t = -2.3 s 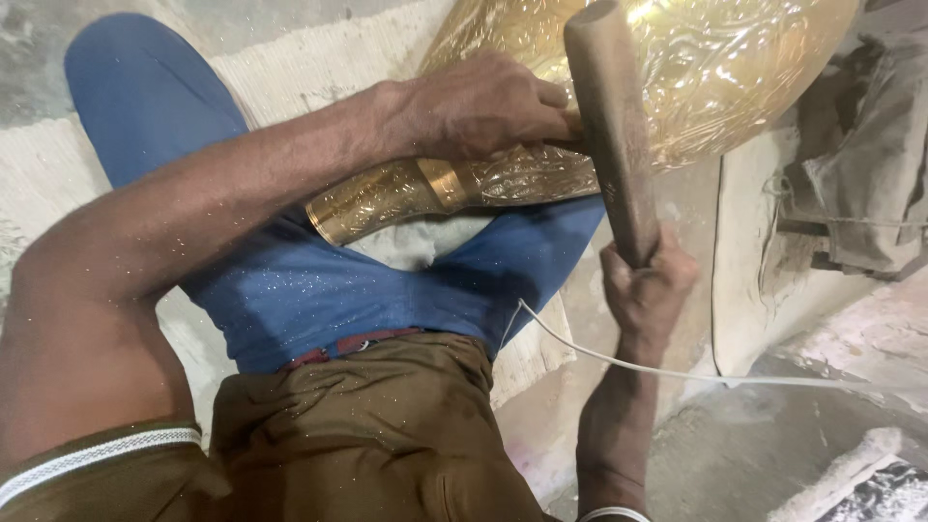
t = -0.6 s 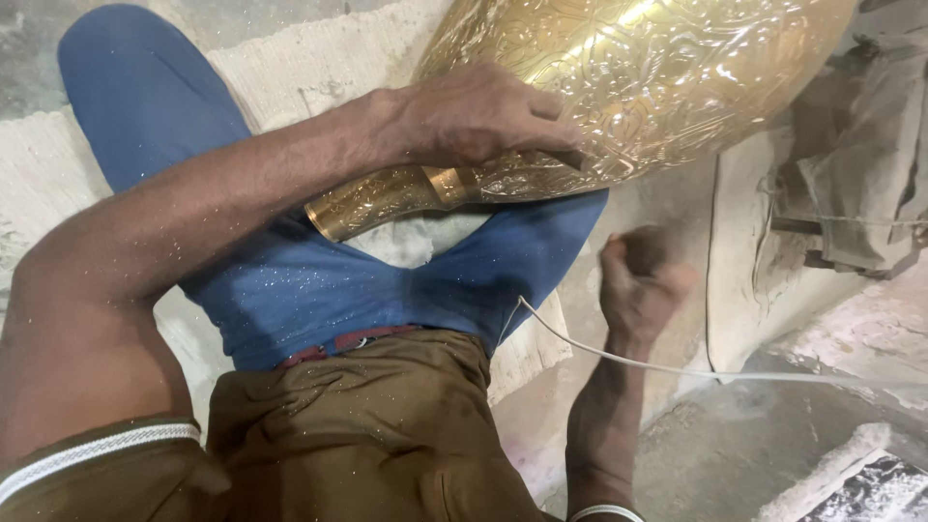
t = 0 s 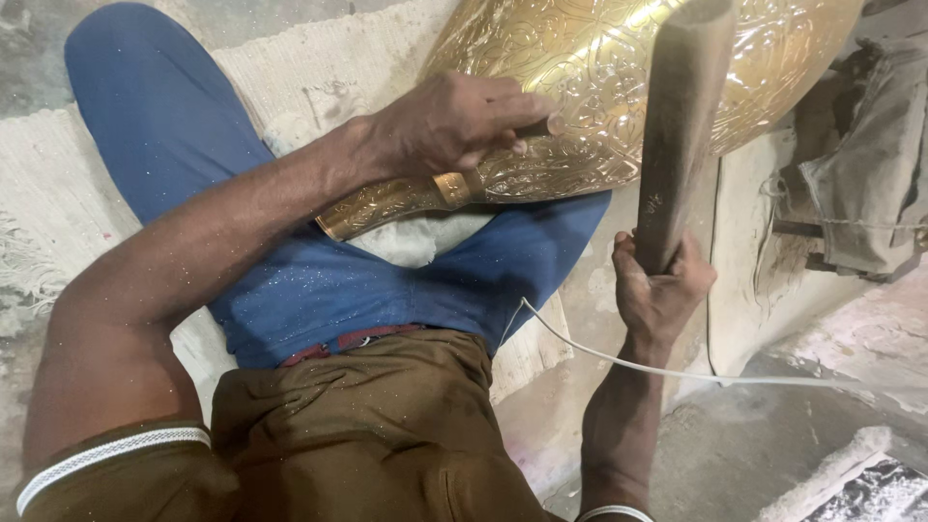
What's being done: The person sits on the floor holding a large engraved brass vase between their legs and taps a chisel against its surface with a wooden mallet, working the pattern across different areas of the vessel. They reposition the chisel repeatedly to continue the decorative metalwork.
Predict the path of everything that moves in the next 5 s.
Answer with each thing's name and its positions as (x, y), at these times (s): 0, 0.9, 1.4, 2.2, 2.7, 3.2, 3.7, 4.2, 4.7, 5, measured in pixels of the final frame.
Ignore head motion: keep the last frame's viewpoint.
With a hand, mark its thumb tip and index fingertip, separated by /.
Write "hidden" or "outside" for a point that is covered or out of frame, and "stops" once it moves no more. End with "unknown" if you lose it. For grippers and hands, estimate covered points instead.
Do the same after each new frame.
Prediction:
wooden mallet stick: (677, 142) (723, 125) (707, 131) (709, 32) outside outside outside outside (620, 43) (627, 52)
small metal chisel: (532, 129) (539, 131) (514, 104) (545, 29) (540, 27) (541, 16) (536, 40) (542, 52) (545, 73) (545, 80)
left hand: (528, 140)/(557, 115) (531, 139)/(570, 121) (522, 122)/(529, 100) (553, 56)/outside (552, 49)/(544, 25) (556, 45)/outside (544, 60)/(544, 2) (555, 76)/(552, 5) (559, 91)/(562, 55) (562, 104)/(567, 64)
right hand: (624, 239)/(642, 234) (654, 232)/(672, 220) (642, 223)/(674, 225) (708, 152)/(758, 101) (784, 74)/(794, 65) (768, 11)/(787, 12) (782, 55)/(803, 51) (740, 79)/(775, 75) (761, 125)/(784, 131) (759, 125)/(773, 132)

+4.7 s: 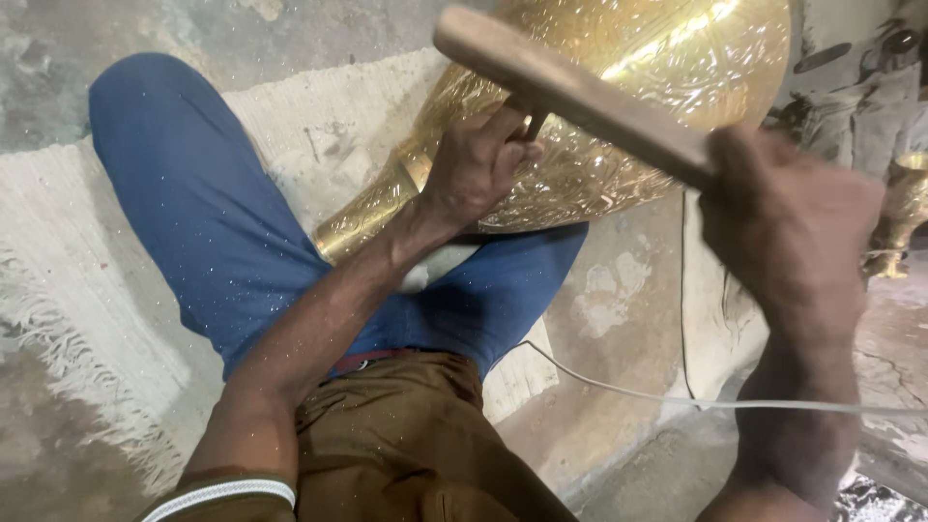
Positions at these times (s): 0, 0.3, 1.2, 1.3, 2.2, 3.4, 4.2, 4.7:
wooden mallet stick: (594, 104) (600, 112) (706, 140) (597, 133) (739, 264) (595, 220) (602, 212) (694, 252)
small metal chisel: (534, 125) (534, 131) (540, 145) (536, 150) (556, 217) (553, 223) (557, 208) (564, 205)
left hand: (545, 140)/(548, 112) (548, 151)/(553, 119) (544, 164)/(551, 136) (542, 161)/(544, 143) (557, 236)/(564, 213) (544, 216)/(564, 222) (546, 209)/(570, 210) (549, 210)/(570, 206)
right hand: (707, 172)/(725, 177) (705, 172)/(716, 177) (680, 186)/(699, 181) (701, 196)/(712, 203) (618, 332)/(653, 308) (599, 307)/(619, 292) (615, 292)/(634, 278) (627, 298)/(658, 283)

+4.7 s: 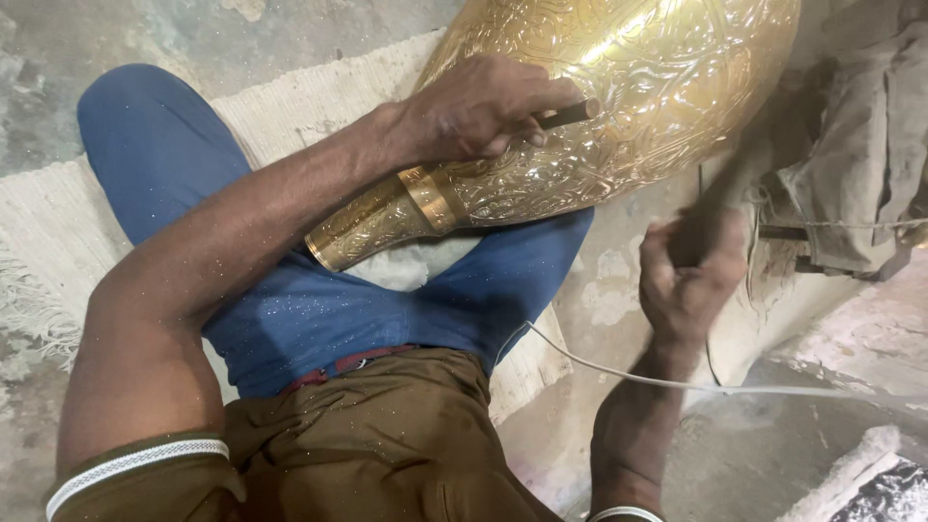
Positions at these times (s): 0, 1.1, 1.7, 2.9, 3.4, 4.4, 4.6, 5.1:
wooden mallet stick: (747, 160) (617, 133) (735, 131) outside outside outside outside outside
small metal chisel: (568, 115) (564, 132) (543, 1) (610, 46) (622, 10) outside outside outside
left hand: (549, 125)/(576, 115) (551, 128)/(569, 131) (550, 36)/(548, 13) (604, 73)/(643, 13) (620, 45)/outside outside outside outside
right hand: (658, 232)/(699, 208) (649, 247)/(671, 220) (669, 250)/(708, 228) (837, 158)/(906, 140) (816, 140)/(865, 102) (900, 101)/outside outside outside

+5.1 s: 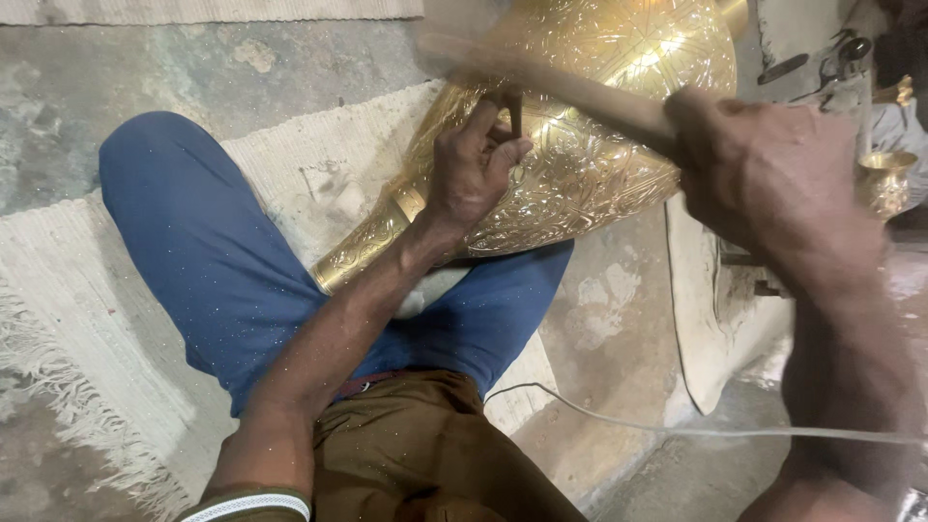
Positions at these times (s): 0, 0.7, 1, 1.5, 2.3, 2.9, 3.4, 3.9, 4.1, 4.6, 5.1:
wooden mallet stick: (580, 93) (622, 70) (652, 78) (576, 87) (580, 89) (599, 99) (525, 117) (637, 86) (549, 139) (705, 163) (710, 211)
small metal chisel: (515, 117) (518, 131) (518, 133) (520, 136) (513, 144) (504, 147) (495, 152) (494, 144) (498, 151) (494, 101) (493, 111)
left hand: (529, 134)/(519, 86) (532, 148)/(519, 127) (532, 152)/(523, 115) (533, 153)/(526, 135) (529, 163)/(523, 134) (516, 167)/(507, 139) (508, 166)/(503, 143) (513, 160)/(497, 144) (509, 159)/(500, 133) (512, 119)/(500, 97) (510, 128)/(498, 107)
right hand: (683, 128)/(701, 116) (695, 109)/(708, 123) (689, 114)/(702, 116) (684, 146)/(692, 158) (671, 156)/(679, 163) (659, 161)/(678, 159) (642, 180)/(654, 180) (689, 162)/(696, 129) (659, 183)/(677, 176) (656, 280)/(679, 256) (636, 309)/(651, 286)

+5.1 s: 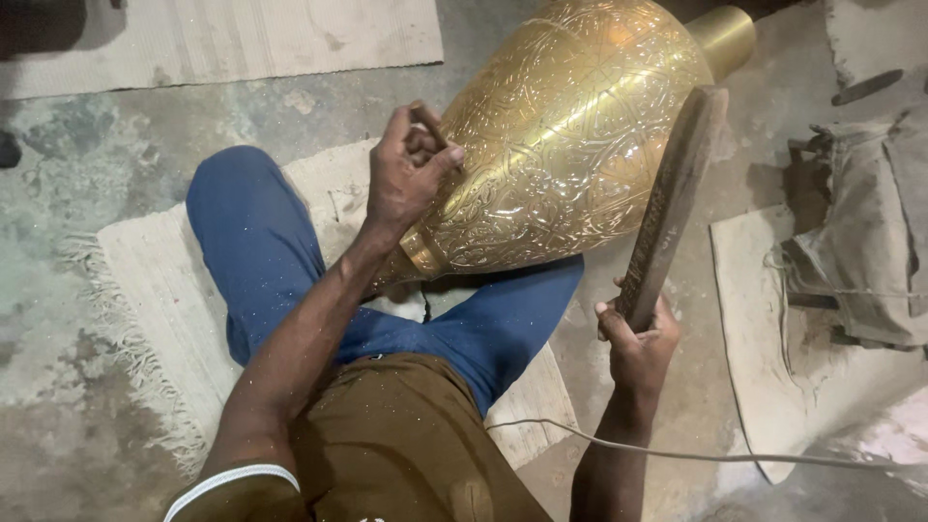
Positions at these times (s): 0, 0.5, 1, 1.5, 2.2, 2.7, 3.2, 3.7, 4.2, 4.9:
wooden mallet stick: (671, 206) (728, 177) (599, 169) (647, 164) (600, 194) (637, 186) (691, 228) (694, 220) (616, 223) (588, 225)
small metal chisel: (436, 133) (527, 143) (532, 152) (540, 158) (542, 156) (553, 162) (555, 163) (558, 168) (555, 173) hidden
left hand: (455, 146)/(441, 129) (535, 156)/(549, 142) (531, 161)/(536, 158) (535, 167)/(541, 166) (542, 156)/(565, 155) (547, 161)/(566, 164) (549, 168)/(571, 163) (550, 171)/(568, 171) (542, 179)/(566, 173) (540, 177)/(569, 167)
right hand: (604, 307)/(622, 284) (619, 268)/(648, 250) (639, 227)/(650, 223) (640, 235)/(652, 227) (641, 248)/(654, 238) (638, 247)/(649, 240) (640, 263)/(647, 258) (644, 261)/(652, 262) (636, 270)/(646, 266) (623, 289)/(641, 284)

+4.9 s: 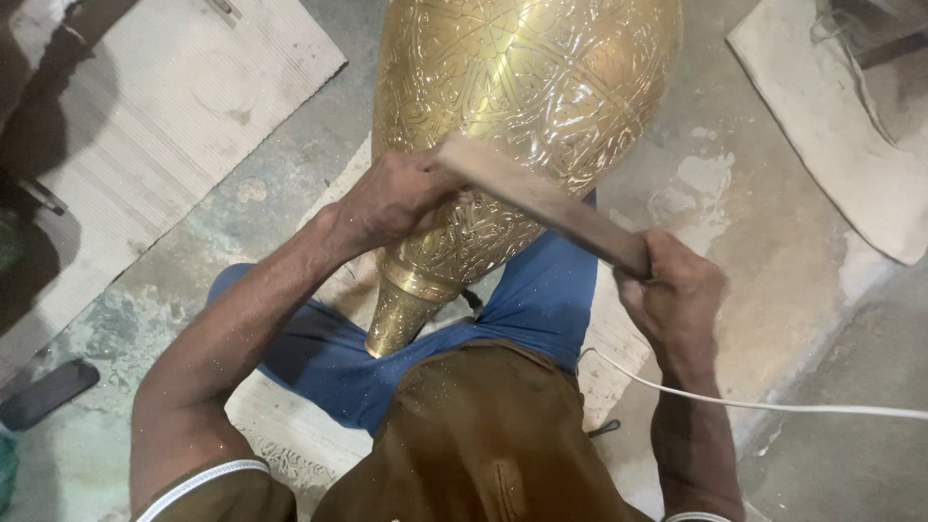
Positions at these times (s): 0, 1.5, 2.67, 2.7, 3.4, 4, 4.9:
wooden mallet stick: (548, 207) (571, 237) (690, 190) (695, 191) (710, 159) (840, 130) (679, 129)
small metal chisel: hidden (432, 179) (587, 63) (596, 60) (664, 109) (650, 100) (651, 107)
left hand: (466, 194)/(488, 172) (445, 186)/(442, 185) (592, 82)/(597, 55) (599, 82)/(606, 55) (639, 112)/(675, 100) (627, 122)/(654, 89) (627, 124)/(652, 99)
right hand: (619, 260)/(635, 247) (588, 293)/(604, 281) (618, 270)/(630, 263) (620, 270)/(633, 263) (645, 240)/(657, 234) (705, 194)/(713, 197) (690, 210)/(702, 204)

